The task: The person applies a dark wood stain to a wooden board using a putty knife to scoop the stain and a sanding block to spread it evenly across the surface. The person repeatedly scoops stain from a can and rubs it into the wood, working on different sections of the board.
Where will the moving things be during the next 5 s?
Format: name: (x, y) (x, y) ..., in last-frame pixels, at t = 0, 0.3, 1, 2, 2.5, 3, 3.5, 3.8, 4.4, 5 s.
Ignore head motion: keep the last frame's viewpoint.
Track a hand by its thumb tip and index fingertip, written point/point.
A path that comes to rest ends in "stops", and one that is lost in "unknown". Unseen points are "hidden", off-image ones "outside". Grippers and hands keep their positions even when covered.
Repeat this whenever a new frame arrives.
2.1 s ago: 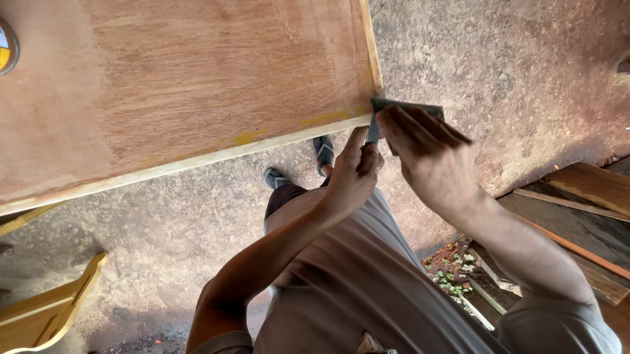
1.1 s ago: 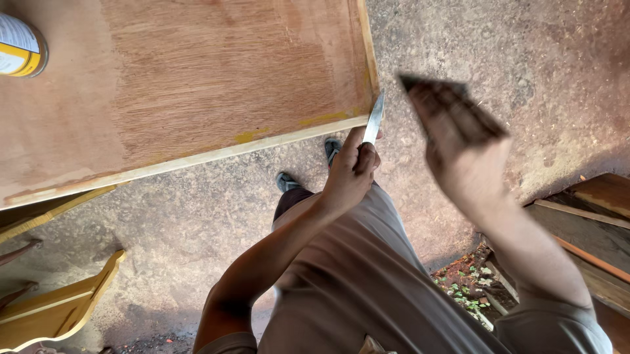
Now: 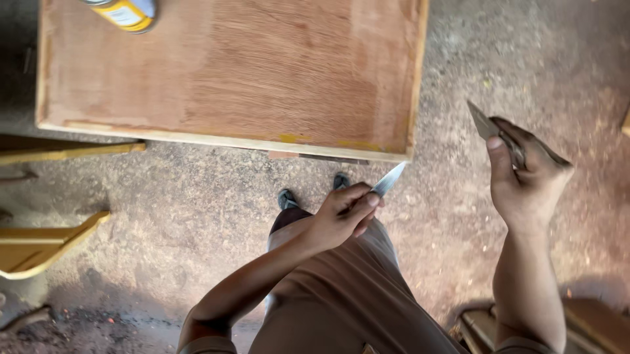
flat black metal scraper: (500, 136) outside hidden (132, 78) stops
knife with black handle: (379, 191) (287, 201) (127, 313) (97, 171) (232, 73) (329, 4) outside outside (208, 15) (255, 41)
yellow-labelled can of wood stain: (124, 10) (124, 10) (124, 10) (124, 10) (124, 10) (124, 10) (124, 10) (143, 2) (210, 36) (233, 38)
round yellow-stained can lid: hidden hidden hidden outside outside outside (37, 7) stops
left hand: (375, 196)/(381, 208) (291, 214)/(302, 208) (130, 320)/(77, 327) (102, 180)/(94, 163) outside outside (100, 55)/outside (152, 16)/outside (204, 59)/outside (227, 62)/outside
right hand: (500, 138)/(504, 126) (404, 16)/(395, 16) (242, 128)/(247, 128) (151, 141)/(128, 102) (249, 101)/(241, 94) (335, 27)/(339, 4) outside (292, 7)/outside (254, 46)/(228, 17) (280, 65)/(267, 39)

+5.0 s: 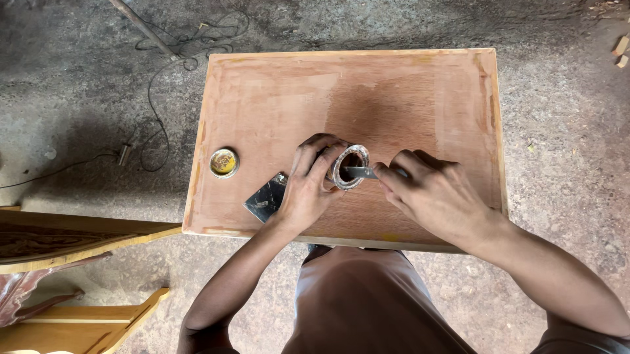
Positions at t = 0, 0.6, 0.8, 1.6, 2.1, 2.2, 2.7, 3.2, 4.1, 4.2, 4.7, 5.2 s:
flat black metal scraper: (270, 199) (270, 199) (270, 199) (270, 199) (270, 199) (270, 199) (281, 220) (257, 203) (375, 181) (385, 124) (361, 80) (343, 84)
knife with black handle: (372, 173) (405, 148) (407, 138) (415, 111) (374, 96) (370, 99) (370, 101) (361, 80) (272, 117) (272, 117) (269, 116) (277, 119)
yellow-labelled can of wood stain: (346, 168) (338, 147) (347, 142) (320, 124) (274, 114) stops
left hand: (345, 187)/(342, 145) (352, 171)/(325, 125) (362, 166)/(334, 121) (339, 141)/(308, 107) (291, 153)/(241, 121) (300, 198)/(268, 159) (267, 246)/(276, 215) (252, 211)/(255, 205) (312, 203)/(298, 180) (300, 178)/(271, 151) (283, 166)/(295, 154) (273, 168)/(284, 142)
right hand: (394, 190)/(382, 172) (421, 168)/(420, 149) (424, 149)/(421, 141) (426, 130)/(423, 113) (388, 108)/(386, 98) (389, 107)/(377, 100) (394, 117)/(382, 108) (389, 103)/(367, 83) (370, 189)/(363, 176) (403, 136)/(406, 118) (381, 85)/(364, 74) (364, 89)/(347, 83)

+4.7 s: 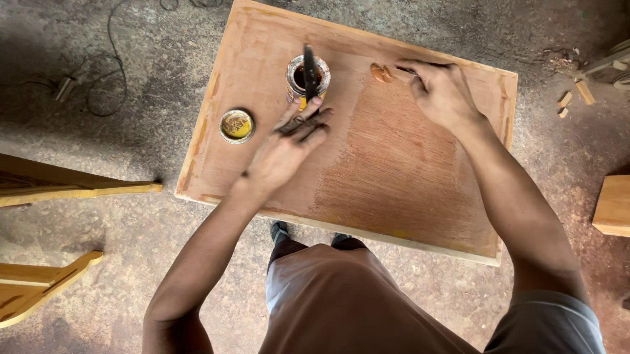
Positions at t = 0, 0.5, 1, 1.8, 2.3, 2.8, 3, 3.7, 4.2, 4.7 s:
flat black metal scraper: (406, 71) (377, 69) (368, 60) (320, 207) (423, 96) (425, 68) (414, 65) (401, 50) (372, 158) (361, 207)
left hand: (311, 141)/(327, 132) (297, 142)/(321, 116) (280, 186)/(278, 165) (265, 196)/(263, 181) (249, 246)/(246, 253) (250, 286)/(252, 290) (252, 272)/(254, 272) (232, 254)/(232, 254) (236, 228)/(235, 224) (233, 225)/(232, 227)
right hand: (422, 81)/(407, 65) (401, 80)/(383, 70) (387, 71)/(374, 63) (320, 247)/(305, 241) (438, 101)/(429, 92) (431, 80)/(418, 69) (424, 77)/(411, 64) (420, 58)/(401, 48) (398, 179)/(377, 171) (372, 249)/(357, 225)

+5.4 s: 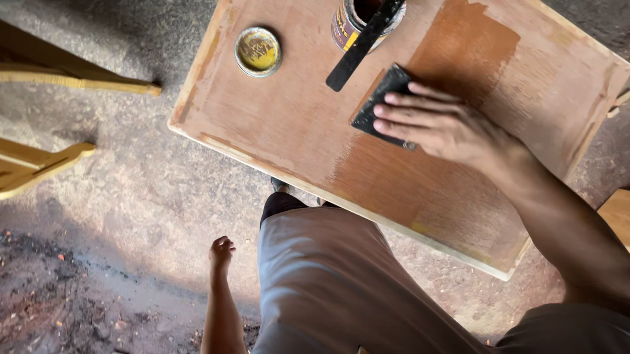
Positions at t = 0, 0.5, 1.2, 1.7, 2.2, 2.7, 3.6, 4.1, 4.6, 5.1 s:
flat black metal scraper: (390, 106) (451, 21) (329, 194) (505, 179) (534, 50) (543, 30) (412, 250) (573, 111) (556, 88) (564, 45)
left hand: (231, 229)/(229, 224) (221, 223)/(220, 216) (193, 210)/(196, 205) (218, 196)/(218, 188) (366, 223)/(372, 207) (361, 223)/(362, 192) (353, 235)/(355, 207) (364, 225)/(358, 196) stops
right hand: (405, 124)/(377, 127) (462, 30)/(452, 19) (344, 211)/(313, 184) (517, 190)/(498, 169) (540, 69)/(526, 35) (554, 42)/(540, 16) (420, 278)/(402, 245) (590, 137)/(553, 114) (550, 119)/(540, 94) (581, 54)/(561, 32)

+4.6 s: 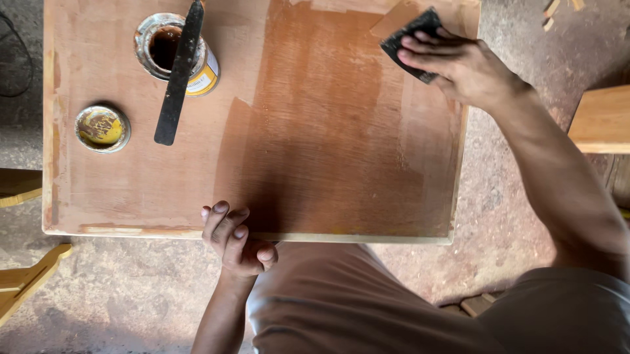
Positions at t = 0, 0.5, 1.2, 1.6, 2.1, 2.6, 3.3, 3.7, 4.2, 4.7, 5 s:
flat black metal scraper: (415, 45) (400, 4) (385, 199) (375, 231) (376, 188) (371, 211) (422, 244) (418, 257) (429, 238) (337, 274) (358, 252)
left hand: (264, 249)/(241, 226) (263, 250)/(238, 229) (263, 250)/(242, 228) (260, 248)/(237, 226) (263, 246)/(240, 223) (260, 251)/(244, 226) (261, 253)/(249, 231) (256, 255)/(244, 231) (256, 263)/(251, 237) (247, 267)/(241, 242) (236, 271)/(227, 247)
right hand: (426, 75)/(402, 57) (418, 7)/outside (405, 218)/(371, 198) (390, 254)/(361, 239) (381, 195)/(356, 188) (381, 213)/(355, 208) (411, 257)/(407, 246) (403, 270)/(399, 257) (437, 241)/(435, 227) (327, 292)/(324, 271) (344, 269)/(341, 254)

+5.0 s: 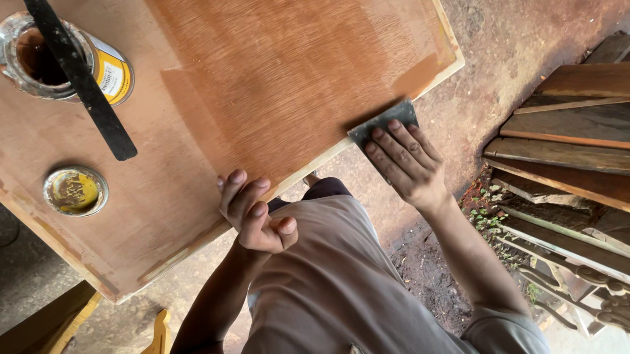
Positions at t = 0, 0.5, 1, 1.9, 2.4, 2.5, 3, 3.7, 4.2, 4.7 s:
flat black metal scraper: (384, 131) (395, 140) (347, 161) (400, 109) (451, 83) (462, 63) (380, 111) (464, 103) (467, 41) (462, 22)
left hand: (289, 219)/(263, 202) (285, 221)/(260, 203) (287, 220)/(261, 201) (285, 213)/(263, 199) (288, 214)/(263, 199) (286, 218)/(259, 203) (282, 223)/(256, 207) (286, 215)/(260, 201) (286, 204)/(255, 187) (303, 204)/(277, 213)
right hand: (382, 156)/(369, 145) (397, 149)/(376, 142) (341, 187)/(331, 163) (397, 137)/(385, 127) (472, 96)/(448, 81) (479, 69)/(458, 53) (379, 117)/(370, 108) (456, 119)/(447, 114) (469, 63)/(458, 60) (477, 47)/(471, 49)

